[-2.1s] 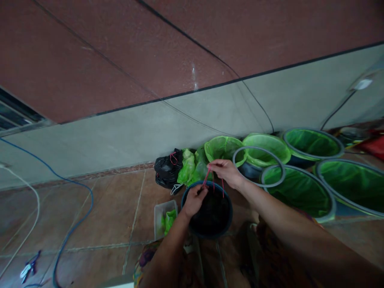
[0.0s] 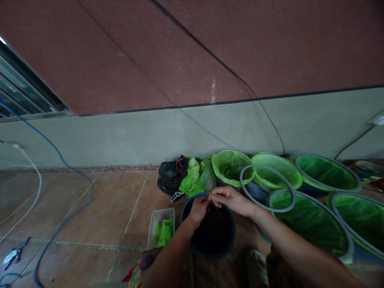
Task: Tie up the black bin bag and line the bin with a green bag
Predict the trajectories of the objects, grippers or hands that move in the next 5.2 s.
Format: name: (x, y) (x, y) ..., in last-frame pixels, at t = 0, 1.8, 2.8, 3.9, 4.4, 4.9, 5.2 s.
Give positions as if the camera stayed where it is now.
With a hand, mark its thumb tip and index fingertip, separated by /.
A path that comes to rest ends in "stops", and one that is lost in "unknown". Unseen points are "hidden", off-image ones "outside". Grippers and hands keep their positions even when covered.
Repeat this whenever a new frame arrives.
left hand: (212, 201)/(213, 205) (209, 193)/(210, 195) (213, 197)/(213, 198) (210, 193)/(212, 196) (210, 201)/(210, 205) (204, 191)/(203, 204) (209, 189)/(208, 202)

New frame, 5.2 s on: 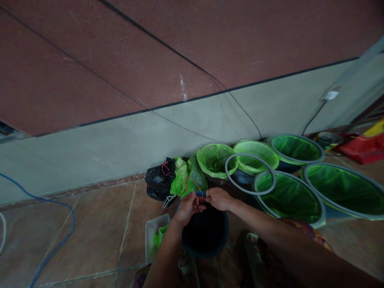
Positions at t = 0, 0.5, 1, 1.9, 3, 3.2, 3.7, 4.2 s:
left hand: (195, 191)/(197, 203) (193, 190)/(195, 201) (197, 197)/(195, 202) (201, 199)/(205, 206) (201, 205)/(200, 204) (200, 205)/(203, 201) (196, 198)/(202, 196) (197, 194)/(201, 195)

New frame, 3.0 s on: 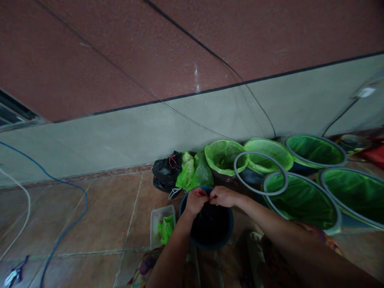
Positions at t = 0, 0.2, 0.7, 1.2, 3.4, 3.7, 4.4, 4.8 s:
black drawstring bin bag: (209, 219) (209, 219) (210, 218) (210, 218) (209, 221) (208, 219) (180, 160) (180, 157)
left hand: (207, 199)/(206, 198) (206, 199)/(210, 195) (203, 192)/(208, 190) (204, 188)/(208, 189) (206, 204)/(205, 206) (210, 196)/(211, 201) (175, 142)/(176, 143) (179, 174)/(175, 164)
right hand: (212, 203)/(213, 208) (213, 202)/(214, 207) (211, 194)/(205, 197) (208, 193)/(207, 194) (215, 219)/(207, 200) (211, 204)/(205, 205) (185, 143)/(180, 143) (184, 158)/(189, 145)

